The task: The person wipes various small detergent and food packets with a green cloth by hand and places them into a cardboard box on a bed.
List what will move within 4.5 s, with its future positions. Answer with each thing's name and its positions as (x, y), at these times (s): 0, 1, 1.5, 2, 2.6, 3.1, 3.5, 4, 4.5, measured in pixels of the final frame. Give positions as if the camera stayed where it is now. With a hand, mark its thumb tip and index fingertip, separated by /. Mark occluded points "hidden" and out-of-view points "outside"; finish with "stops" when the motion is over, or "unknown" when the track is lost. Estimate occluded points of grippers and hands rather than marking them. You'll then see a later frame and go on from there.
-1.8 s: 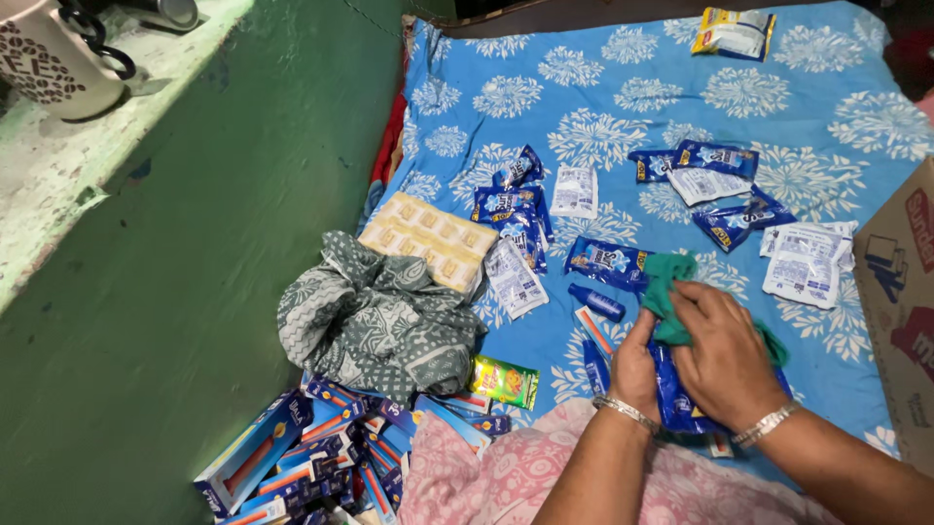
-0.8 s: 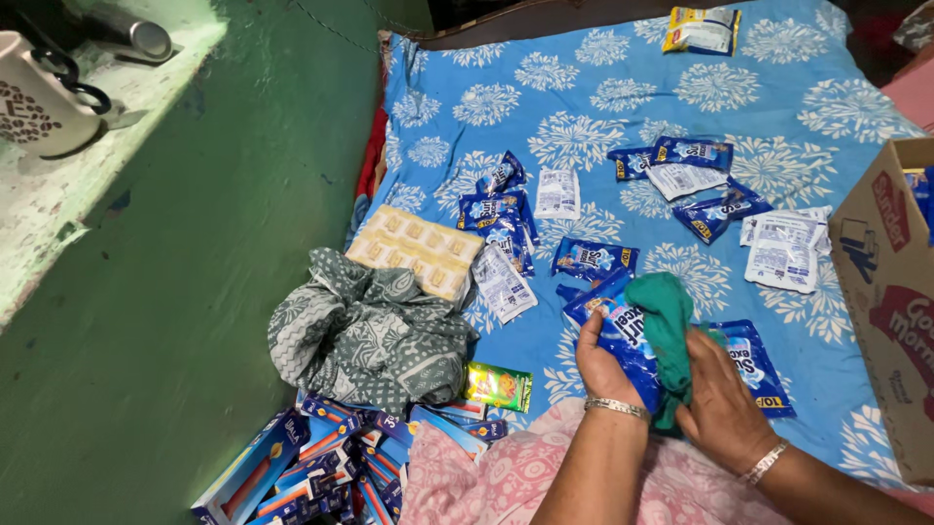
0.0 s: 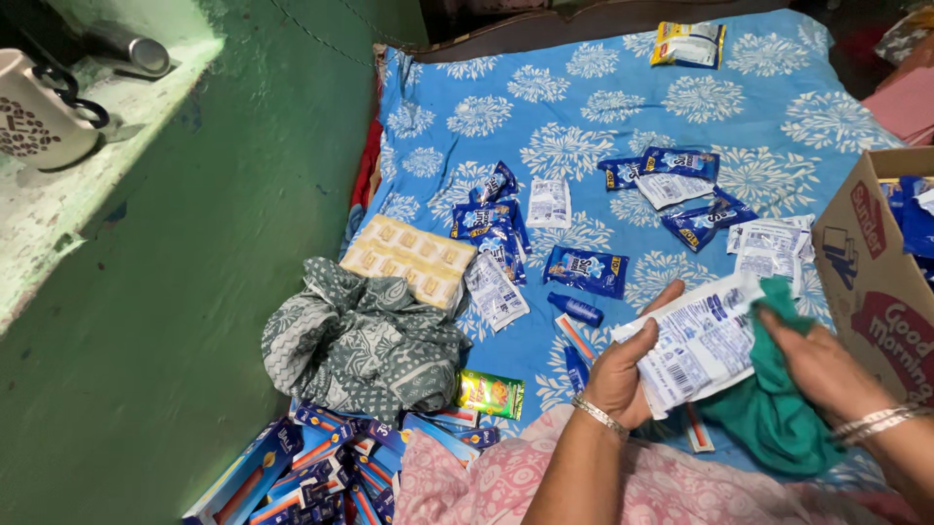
green cloth: (773, 401) (637, 286) (620, 293) (624, 302) (649, 331) (632, 310) (634, 279) outside hidden
blue Surf Excel packet: (698, 344) (647, 357) (641, 366) (662, 314) (624, 309) (653, 326) (657, 360) (868, 328) hidden
left hand: (654, 326)/(681, 294) (607, 312)/(649, 288) (599, 319)/(639, 296) (609, 317)/(636, 293) (600, 317)/(635, 300) (596, 314)/(640, 298) (616, 320)/(665, 315) (642, 315)/(686, 300) (611, 321)/(617, 311)
right hand: (776, 327)/(771, 333) (638, 287)/(634, 258) (625, 287)/(624, 273) (631, 327)/(621, 286) (648, 338)/(655, 306) (630, 349)/(629, 310) (647, 271)/(647, 263) outside unknown

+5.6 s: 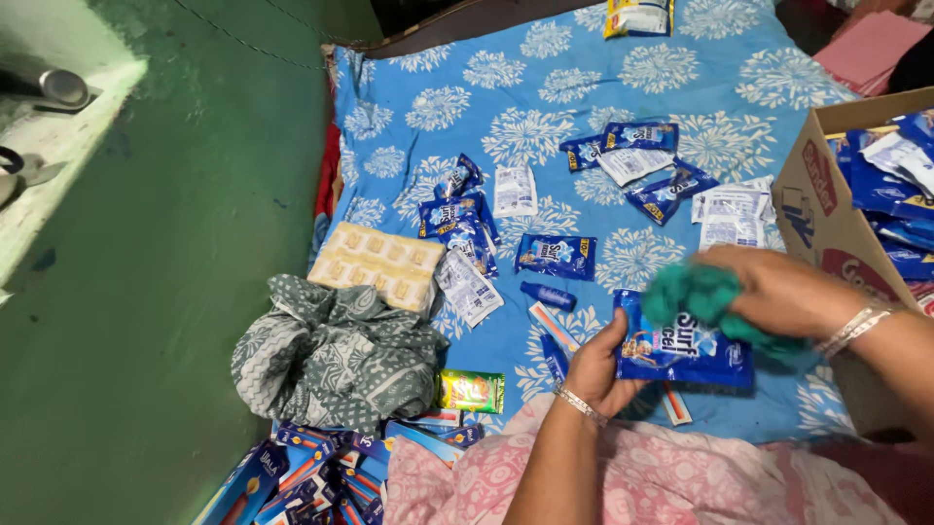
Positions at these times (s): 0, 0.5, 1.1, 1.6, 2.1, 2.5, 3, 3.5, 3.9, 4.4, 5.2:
green cloth: (698, 299) (622, 310) (655, 274) (612, 283) (588, 326) (597, 287) (594, 270) (611, 269) (646, 289) (623, 367) (589, 259)
blue Surf Excel packet: (683, 344) (638, 310) (619, 323) (599, 358) (603, 336) (595, 356) (599, 345) (596, 319) (612, 314) (578, 296) (610, 338)
left hand: (628, 310)/(662, 299) (592, 302)/(613, 279) (587, 301)/(622, 273) (579, 303)/(617, 290) (554, 304)/(584, 290) (566, 310)/(605, 291) (577, 305)/(608, 287) (582, 303)/(608, 284) (552, 298)/(594, 269) (524, 302)/(573, 267) (571, 307)/(603, 286)
right hand: (722, 300)/(699, 263) (627, 314)/(620, 294) (645, 270)/(641, 284) (607, 305)/(611, 291) (588, 355)/(580, 335) (589, 301)/(599, 290) (595, 272)/(598, 268) (605, 281)/(615, 271) (617, 256)/(615, 268) (665, 364)/(630, 328) (589, 267)/(590, 252)

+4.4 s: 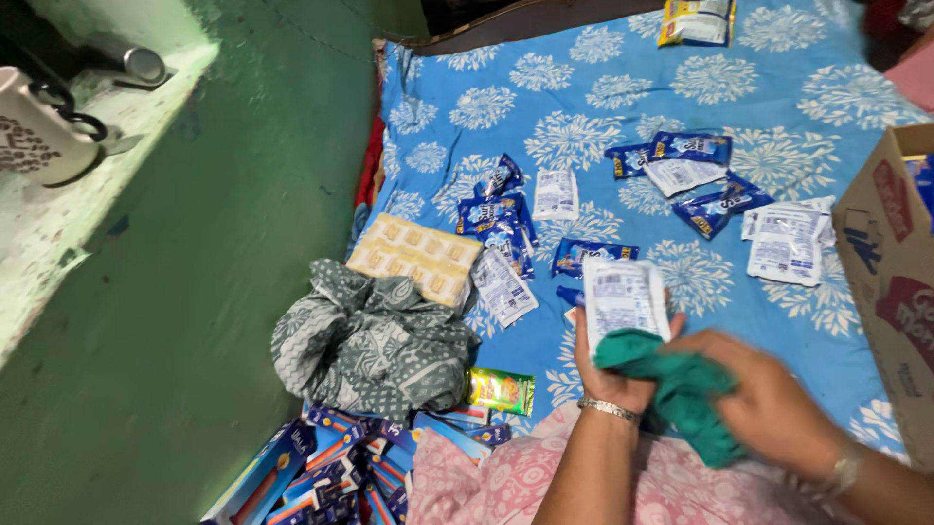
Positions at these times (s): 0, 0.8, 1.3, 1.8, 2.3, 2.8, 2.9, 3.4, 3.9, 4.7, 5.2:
green cloth: (674, 382) (638, 270) (648, 323) (657, 348) (770, 348) outside outside (778, 329) (778, 313) (759, 348) (801, 292)
blue Surf Excel packet: (625, 306) (654, 351) (637, 325) (627, 304) (723, 303) hidden hidden hidden hidden hidden hidden
blue Surf Excel packet with white back: (785, 246) (785, 246) (785, 246) (785, 246) (785, 246) (785, 246) (785, 246) (785, 246) (781, 228) (660, 317) (668, 304)
left hand: (571, 308)/(624, 276) (619, 317)/(654, 298) (625, 326)/(655, 306) (604, 321)/(644, 308) (645, 310)/(704, 296) (622, 314)/(643, 300) (611, 317)/(623, 305) (619, 316)/(620, 308) (632, 319)/(627, 310) (632, 318)/(643, 294) (637, 307)/(623, 267)
right hand: (721, 383)/(684, 343) (638, 278)/(638, 262) (639, 343)/(635, 321) (644, 389)/(638, 345) (775, 363)/(786, 324) outside outside (787, 277)/(813, 280) (774, 259)/(794, 252) (771, 358)/(747, 307) (842, 243)/(807, 250)

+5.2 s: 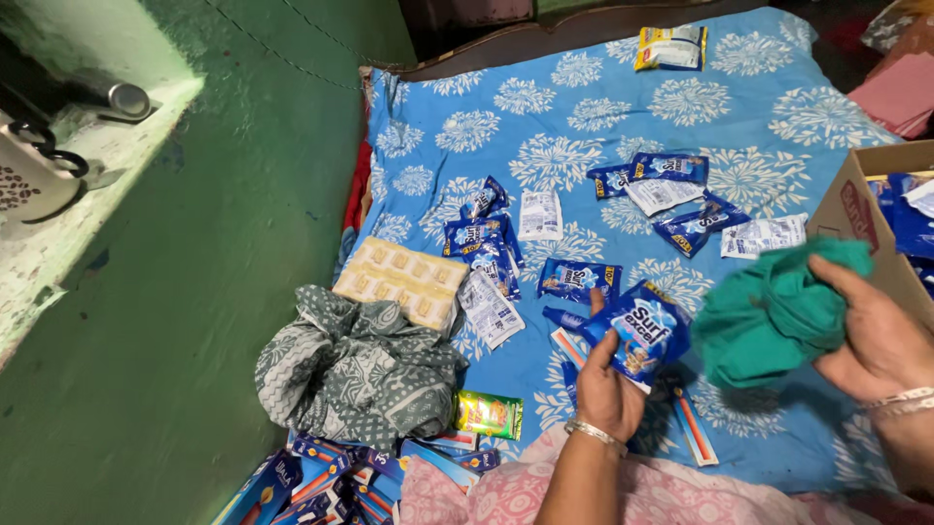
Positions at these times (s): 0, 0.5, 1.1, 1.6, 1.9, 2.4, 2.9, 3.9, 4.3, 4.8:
green cloth: (773, 314) (614, 344) (643, 290) (626, 287) (634, 319) (648, 287) (743, 300) (633, 310) (624, 326) (646, 428)
blue Surf Excel packet with white back: (639, 331) (587, 336) (618, 355) (644, 361) (632, 364) (666, 365) (654, 324) (614, 393) (621, 406) (619, 338)
left hand: (613, 332)/(599, 292) (592, 330)/(631, 309) (602, 338)/(634, 326) (606, 348)/(644, 339) (604, 338)/(646, 325) (635, 351)/(673, 364) (581, 328)/(612, 308) (591, 340)/(643, 324) (584, 342)/(636, 322) (549, 346)/(629, 327)
right hand: (809, 265)/(777, 272) (634, 322)/(613, 291) (639, 279)/(635, 290) (626, 279)/(626, 291) (637, 311)/(632, 321) (647, 275)/(645, 291) (720, 288)/(709, 290) (617, 336)/(622, 310) (606, 353)/(598, 325) (653, 481)/(626, 430)

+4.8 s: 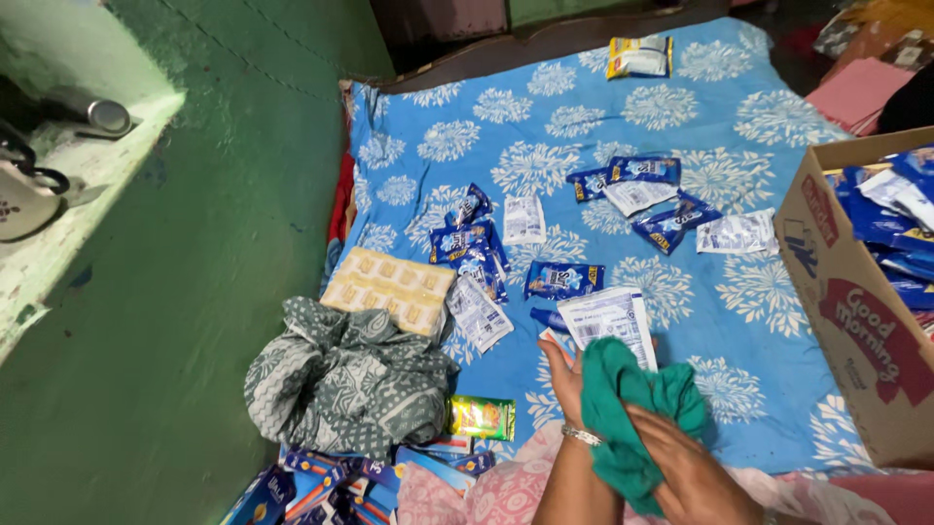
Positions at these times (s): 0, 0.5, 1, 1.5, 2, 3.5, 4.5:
green cloth: (635, 416) (652, 336) (688, 296) outside (675, 268) (597, 295) (584, 341)
blue Surf Excel packet with white back: (607, 327) (620, 345) (672, 354) outside hidden hidden hidden
blue Surf Excel packet: (563, 280) (563, 280) (563, 280) (563, 280) (563, 280) (564, 301) (599, 334)
left hand: (538, 341)/(614, 318) (582, 326)/(633, 306) (649, 356)/(660, 318) (613, 334)/(615, 318) (606, 339)/(602, 324) (575, 335)/(557, 334) (561, 329)/(589, 306)
right hand: (644, 466)/(616, 418) (665, 374)/(657, 320) (673, 288)/(670, 295) outside/(926, 194) (689, 280)/(698, 252) (604, 311)/(594, 286) (582, 342)/(580, 314)

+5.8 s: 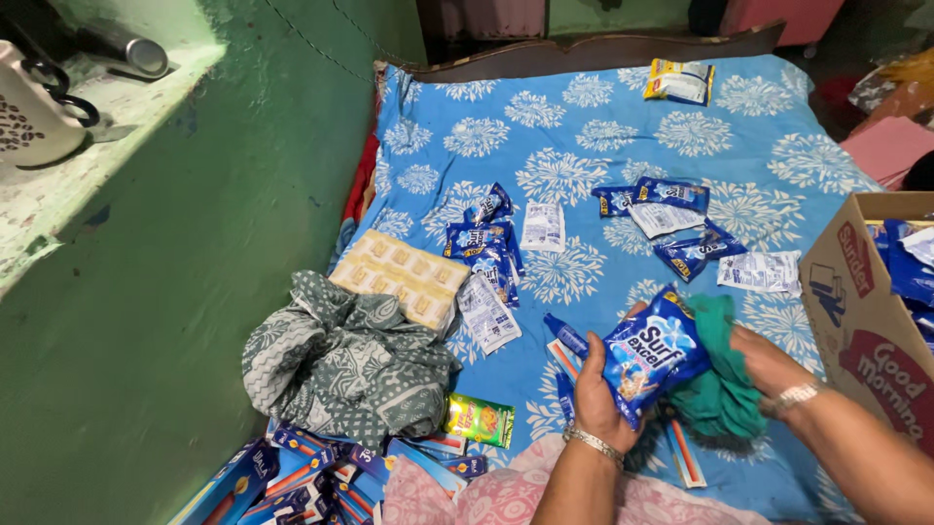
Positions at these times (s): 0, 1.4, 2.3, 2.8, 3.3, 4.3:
green cloth: (718, 376) (619, 299) (708, 383) (740, 321) (764, 274) (678, 359)
blue Surf Excel packet: (649, 354) (633, 397) (653, 351) outside hidden hidden
blue Surf Excel packet: (696, 251) (696, 251) (696, 251) (696, 251) (696, 251) (633, 334)
left hand: (591, 330)/(643, 310) (590, 341)/(639, 328) (594, 339)/(638, 324) (684, 354)/(704, 345) (648, 351)/(657, 342) (621, 355)/(629, 358)
right hand: (701, 322)/(678, 337) (611, 307)/(615, 279) (701, 428)/(676, 373) (786, 333)/(779, 295) (773, 282)/(764, 245) (689, 362)/(676, 332)

